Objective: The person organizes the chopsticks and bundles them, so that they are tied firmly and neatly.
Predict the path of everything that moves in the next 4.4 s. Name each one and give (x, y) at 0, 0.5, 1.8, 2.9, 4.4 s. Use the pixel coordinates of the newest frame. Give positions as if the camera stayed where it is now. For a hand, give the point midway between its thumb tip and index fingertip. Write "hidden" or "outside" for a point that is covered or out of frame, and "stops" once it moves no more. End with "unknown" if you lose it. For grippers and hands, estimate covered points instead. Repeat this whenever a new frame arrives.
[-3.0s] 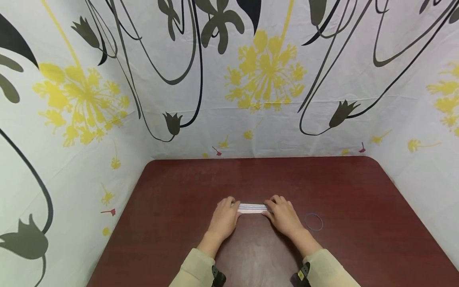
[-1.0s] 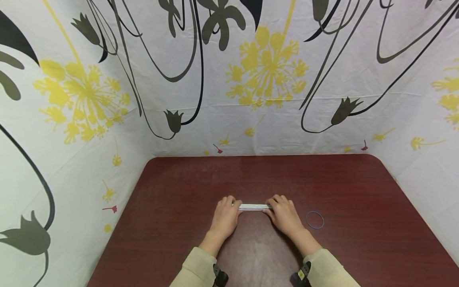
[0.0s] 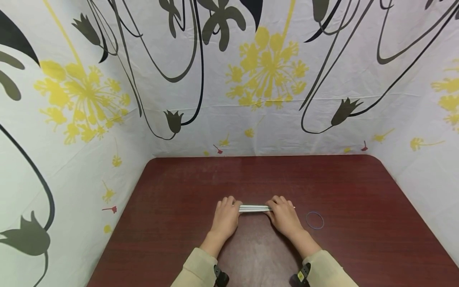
bunch of pale chopsticks: (256, 209) (256, 209) (254, 212) (250, 207) (245, 209)
left hand: (245, 208) (244, 210) (238, 214) (240, 200) (233, 203)
right hand: (269, 209) (270, 210) (269, 213) (286, 185) (293, 191)

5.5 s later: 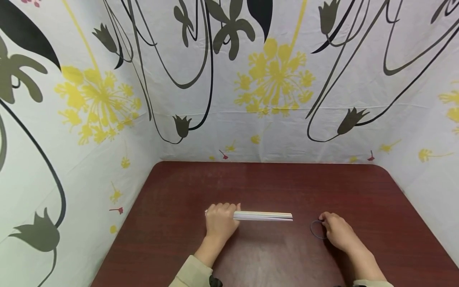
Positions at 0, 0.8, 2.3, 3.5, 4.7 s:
blue rubber band: (319, 229) (296, 207) (273, 223) (274, 221) (284, 224)
right hand: (326, 222) (302, 210) (263, 241) (275, 228) (282, 223)

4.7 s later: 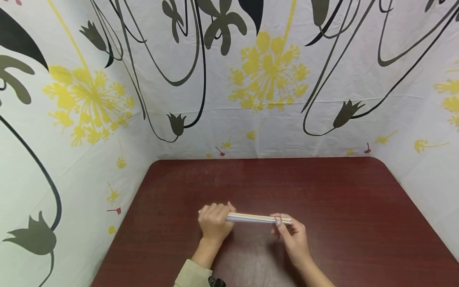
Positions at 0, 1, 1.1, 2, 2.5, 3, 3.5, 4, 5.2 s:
bunch of pale chopsticks: (245, 218) (238, 213) (234, 212) (238, 205) (239, 206) (240, 209) (240, 213) (246, 218) (248, 217)
blue rubber band: (280, 220) (270, 215) (267, 214) (272, 206) (271, 206) (276, 211) (275, 214) (282, 221) (276, 219)
left hand: (230, 212) (221, 207) (218, 206) (223, 202) (225, 204) (226, 204) (226, 207) (230, 208) (232, 209)
right hand: (279, 219) (280, 221) (275, 221) (289, 215) (280, 209) (288, 208) (286, 211) (278, 212) (282, 218)

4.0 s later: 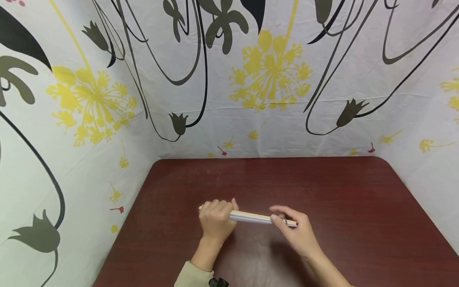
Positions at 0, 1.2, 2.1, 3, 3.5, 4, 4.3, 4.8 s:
bunch of pale chopsticks: (247, 218) (249, 217) (252, 219) (257, 220) (262, 224) stops
blue rubber band: (284, 222) (277, 219) (274, 220) (275, 223) (271, 223) (267, 223) (265, 220) (262, 223)
left hand: (231, 208) (233, 209) (234, 210) (241, 209) (247, 214) (242, 216) stops
right hand: (280, 212) (283, 219) (286, 225) (279, 223) (264, 225) (272, 226) (267, 223) (265, 223)

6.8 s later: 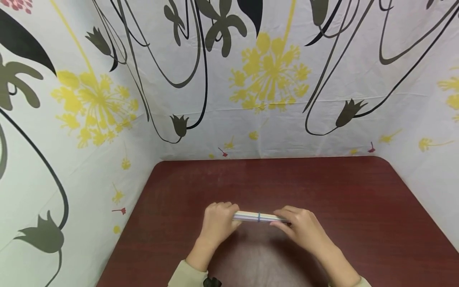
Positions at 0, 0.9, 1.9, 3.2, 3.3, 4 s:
bunch of pale chopsticks: (257, 218) (257, 210) (257, 205) (257, 208) stops
blue rubber band: (259, 218) (251, 210) (252, 205) (252, 208) stops
left hand: (241, 215) (240, 211) (238, 204) (238, 205) (238, 205) (228, 205)
right hand: (276, 220) (283, 212) (283, 206) (288, 206) (288, 207) (290, 199)

